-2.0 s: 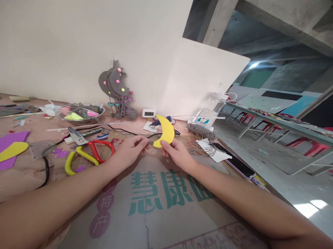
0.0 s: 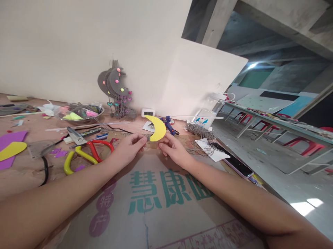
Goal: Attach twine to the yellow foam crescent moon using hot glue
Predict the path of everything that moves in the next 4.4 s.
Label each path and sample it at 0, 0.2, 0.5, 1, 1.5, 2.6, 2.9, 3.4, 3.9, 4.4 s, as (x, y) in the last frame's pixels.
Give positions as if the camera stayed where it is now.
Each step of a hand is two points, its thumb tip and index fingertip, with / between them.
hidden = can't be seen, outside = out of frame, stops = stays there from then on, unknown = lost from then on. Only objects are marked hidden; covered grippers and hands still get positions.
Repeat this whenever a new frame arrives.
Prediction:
yellow foam crescent moon: (160, 128) (163, 129) (164, 130) (162, 131) (166, 130) stops
thin twine strand: (148, 138) (150, 141) (151, 143) (150, 143) (151, 144) stops
left hand: (147, 139)/(145, 145) (149, 141)/(147, 147) (151, 143)/(150, 146) (149, 141)/(148, 147) (149, 141)/(148, 148) (151, 145)/(151, 148) (151, 144)/(152, 147) (151, 145)/(152, 148) (151, 144)/(150, 149) (151, 144)/(148, 149)
right hand: (159, 143)/(158, 140) (161, 141)/(161, 147) (160, 141)/(162, 149) (156, 148)/(156, 148) (159, 142)/(162, 151) (157, 145)/(160, 150) (157, 145)/(160, 150) (158, 144)/(160, 148) (159, 143)/(161, 148) (158, 144)/(161, 150)

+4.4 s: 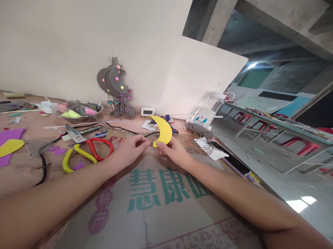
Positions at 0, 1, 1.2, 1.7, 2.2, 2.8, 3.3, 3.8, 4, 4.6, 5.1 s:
yellow foam crescent moon: (165, 130) (165, 130) (166, 130) (167, 133) (148, 163) stops
blue hot glue gun: (166, 118) (166, 118) (166, 118) (166, 118) (166, 118) (166, 118) (166, 118) (164, 115) (166, 115) (180, 133) (180, 145)
thin twine strand: (151, 144) (151, 143) (151, 144) (151, 142) (149, 141) (150, 144) (149, 149) stops
right hand: (158, 143)/(160, 149) (158, 143)/(160, 145) (157, 144)/(159, 144) (158, 143)/(159, 142) (164, 142)/(161, 138) (157, 152)/(155, 153) (178, 128)/(178, 124) (162, 127)/(165, 124) (165, 126)/(167, 127) (174, 144)/(173, 145) (172, 152)/(173, 154)

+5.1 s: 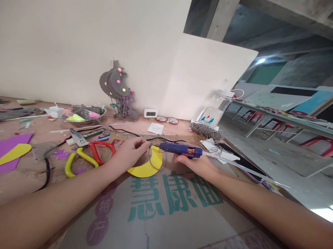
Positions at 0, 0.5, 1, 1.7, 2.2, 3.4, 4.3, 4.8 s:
blue hot glue gun: (181, 150) (180, 152) (179, 153) (179, 153) (178, 153) (179, 151) (180, 149) (192, 123)
right hand: (175, 156)/(177, 158) (174, 158)/(177, 158) (173, 159)/(175, 156) (173, 159)/(176, 158) (172, 159)/(174, 156) (172, 156)/(172, 152) (174, 154)/(176, 153) (186, 128)/(181, 131)

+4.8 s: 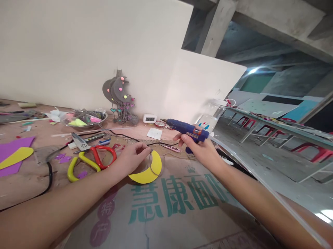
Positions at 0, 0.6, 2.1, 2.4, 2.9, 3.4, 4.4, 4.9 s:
yellow foam crescent moon: (151, 174) (151, 174) (150, 172) (151, 165) (150, 175) (152, 174) (153, 181) (153, 181)
blue hot glue gun: (188, 131) (166, 127) stops
thin twine strand: (150, 160) (150, 159) (151, 158) (149, 153) (153, 158) (153, 152) (157, 156) (157, 156)
left hand: (150, 149)/(147, 155) (151, 148)/(149, 154) (150, 148)/(147, 154) (147, 144)/(144, 150) (150, 150)/(147, 156) (151, 150)/(147, 156) (153, 155)/(150, 160) (153, 155)/(151, 161)
right hand: (183, 134)/(178, 136) (165, 130)/(169, 132) (167, 154)/(162, 154) (159, 164)/(158, 150) (162, 168)/(159, 166) (167, 153)/(163, 140) (163, 154)/(161, 155) (164, 154)/(163, 156)

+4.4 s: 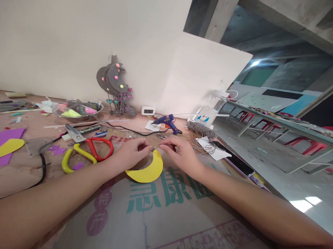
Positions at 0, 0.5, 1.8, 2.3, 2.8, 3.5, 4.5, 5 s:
yellow foam crescent moon: (152, 172) (151, 173) (153, 178) (155, 164) (157, 165) (153, 163) (156, 158) (158, 161)
thin twine strand: (156, 148) (156, 148) (157, 152) (154, 142) (155, 142) (153, 143) (156, 139) (156, 138)
left hand: (152, 147)/(148, 152) (152, 147)/(149, 153) (154, 151)/(151, 157) (151, 142)/(148, 148) (153, 143)/(153, 141) (155, 149)/(152, 153) (152, 144)/(151, 145) (149, 139)/(149, 131)
right hand: (162, 145)/(160, 147) (163, 146)/(162, 148) (162, 146)/(160, 147) (167, 141)/(164, 148) (162, 146)/(165, 154) (161, 148)/(162, 154) (164, 144)/(165, 151) (165, 143)/(166, 150)

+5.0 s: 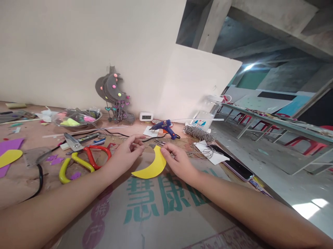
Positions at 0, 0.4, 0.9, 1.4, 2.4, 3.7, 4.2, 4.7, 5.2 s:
yellow foam crescent moon: (156, 167) (155, 170) (156, 173) (156, 173) (157, 179) (156, 168) (156, 166) (156, 153) (160, 147)
thin twine strand: (153, 145) (153, 146) (152, 149) (152, 150) (153, 154) (149, 148) (149, 146) (151, 140) (150, 148)
left hand: (146, 146)/(146, 138) (146, 150)/(152, 144) (149, 149)/(151, 149) (149, 148)/(149, 151) (151, 152)/(150, 155) (147, 146)/(146, 153) (146, 145)/(146, 150) (144, 142)/(144, 143) (148, 145)/(146, 156)
right hand: (162, 149)/(163, 156) (160, 150)/(164, 158) (160, 150)/(164, 158) (160, 151)/(163, 159) (156, 153)/(153, 155) (158, 153)/(161, 158) (158, 151)/(161, 157) (160, 151)/(162, 150) (169, 152)/(165, 151)

